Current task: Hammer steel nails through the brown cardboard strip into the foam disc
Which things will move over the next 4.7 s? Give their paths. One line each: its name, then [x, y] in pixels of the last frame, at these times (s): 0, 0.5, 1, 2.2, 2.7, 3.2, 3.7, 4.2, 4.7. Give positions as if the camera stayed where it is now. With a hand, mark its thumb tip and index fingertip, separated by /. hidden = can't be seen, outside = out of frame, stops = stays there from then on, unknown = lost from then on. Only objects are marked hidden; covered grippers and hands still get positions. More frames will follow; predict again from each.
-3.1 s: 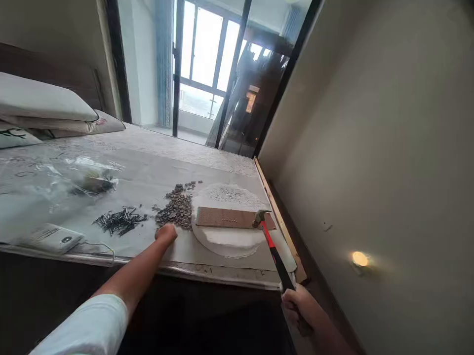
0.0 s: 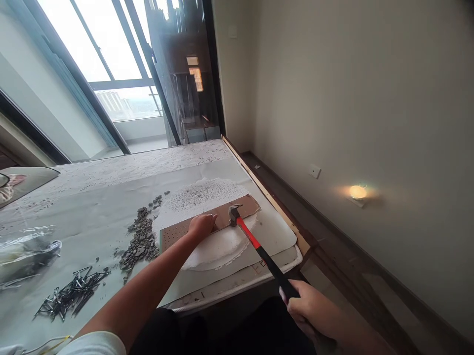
claw hammer with red and black handle: [258, 248] [259, 248] [254, 233] [242, 221] [218, 203] [221, 208] stops
left hand: [217, 216]/[211, 228] [218, 220]/[212, 228] [211, 235]/[205, 250] [190, 263]/[194, 256] [159, 299]/[165, 277] outside/[150, 350] outside outside outside
right hand: [294, 314]/[289, 304] [293, 311]/[288, 302] [288, 305]/[282, 296] [257, 277]/[254, 275] [227, 226]/[230, 218] [143, 322]/[160, 328] outside unknown

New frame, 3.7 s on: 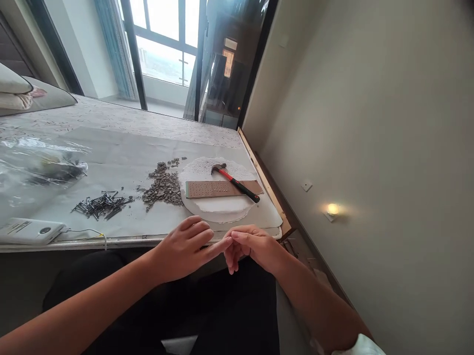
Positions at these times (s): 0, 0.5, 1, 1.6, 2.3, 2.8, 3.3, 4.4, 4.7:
left hand: [215, 247]/[231, 243] [226, 251]/[248, 245] [231, 240]/[248, 228] [211, 206]/[216, 201] [209, 201]/[215, 200] [209, 201]/[214, 199] [208, 201]/[213, 199] stops
right hand: [230, 232]/[226, 252] [252, 238]/[241, 256] [247, 228]/[243, 242] [234, 192]/[231, 195] [229, 191]/[227, 194] [226, 193]/[225, 195] [227, 194]/[224, 195] [222, 192]/[222, 191] [222, 191]/[223, 190]

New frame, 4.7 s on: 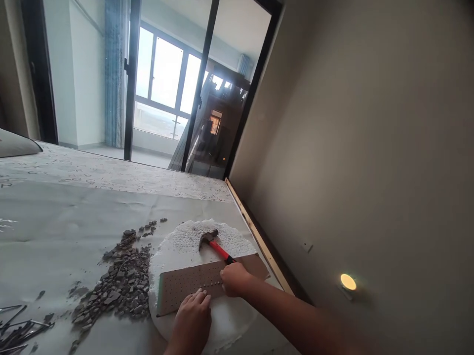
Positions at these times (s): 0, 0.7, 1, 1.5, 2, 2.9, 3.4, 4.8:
left hand: [204, 311]/[213, 302] [205, 314]/[213, 309] [209, 315]/[215, 312] [211, 315]/[216, 312] [210, 314]/[215, 311] [210, 312]/[214, 311] [217, 299]/[217, 308] [214, 303]/[216, 300]
right hand: [226, 288]/[226, 282] [227, 288]/[228, 287] [229, 286]/[233, 290] [231, 283]/[231, 281] [229, 284]/[229, 282] [238, 270]/[235, 273] [223, 289]/[220, 282] [230, 279]/[228, 277]

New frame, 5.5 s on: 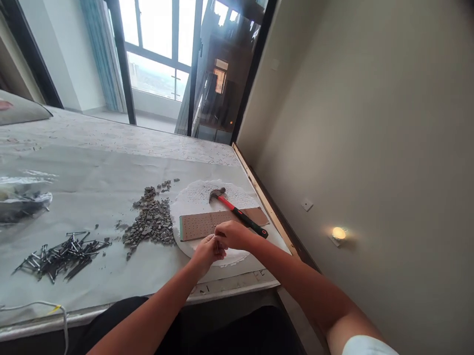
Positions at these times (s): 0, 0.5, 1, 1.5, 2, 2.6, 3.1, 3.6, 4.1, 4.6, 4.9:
small bunch of steel nails: [220, 247] [212, 249] [213, 253] [211, 252] [211, 254] [210, 251] [208, 249] [213, 246] [208, 248] stops
right hand: [218, 238]/[218, 240] [233, 222]/[232, 226] [231, 229]/[230, 231] [230, 228]/[229, 230] [226, 229]/[226, 229] [223, 229]/[225, 226] [228, 225]/[226, 226] [219, 234]/[219, 238] [226, 221]/[225, 224] [227, 228]/[225, 230] [226, 228]/[224, 229]

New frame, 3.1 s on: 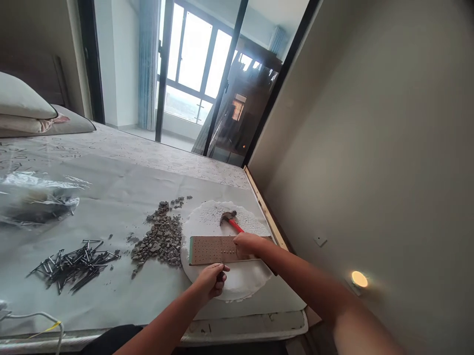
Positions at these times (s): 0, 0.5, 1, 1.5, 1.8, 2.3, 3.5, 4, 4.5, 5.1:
small bunch of steel nails: [221, 276] [226, 273] [221, 275] [222, 276] [221, 276] [220, 274] [216, 318] [205, 308] [221, 275] [219, 271]
left hand: [226, 263]/[227, 270] [228, 264]/[229, 268] [226, 266]/[230, 267] [228, 266]/[230, 267] [228, 267]/[230, 266] [228, 266]/[229, 262] [221, 309]/[222, 300] [214, 302]/[216, 288] [223, 275]/[225, 264] [223, 271]/[224, 260]
right hand: [242, 251]/[240, 252] [235, 261]/[234, 266] [241, 247]/[240, 250] [241, 254]/[238, 256] [239, 255]/[237, 255] [238, 250]/[236, 249] [220, 311]/[220, 313] [240, 256]/[238, 257] [238, 255]/[236, 257] [233, 255]/[235, 257]

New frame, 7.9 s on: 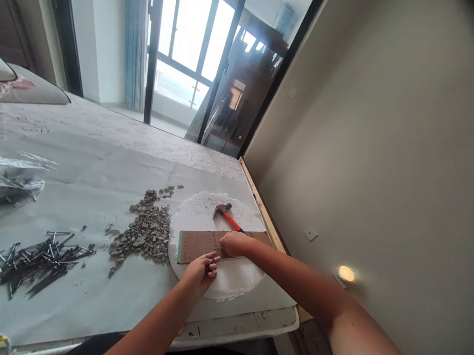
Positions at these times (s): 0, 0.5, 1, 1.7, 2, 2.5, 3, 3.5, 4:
right hand: [224, 249]/[226, 250] [226, 253]/[227, 252] [225, 251]/[224, 250] [227, 243]/[221, 245] [223, 256]/[219, 254] [227, 252]/[226, 253] [226, 254]/[223, 253] [226, 245]/[224, 243] [219, 259]/[218, 259]

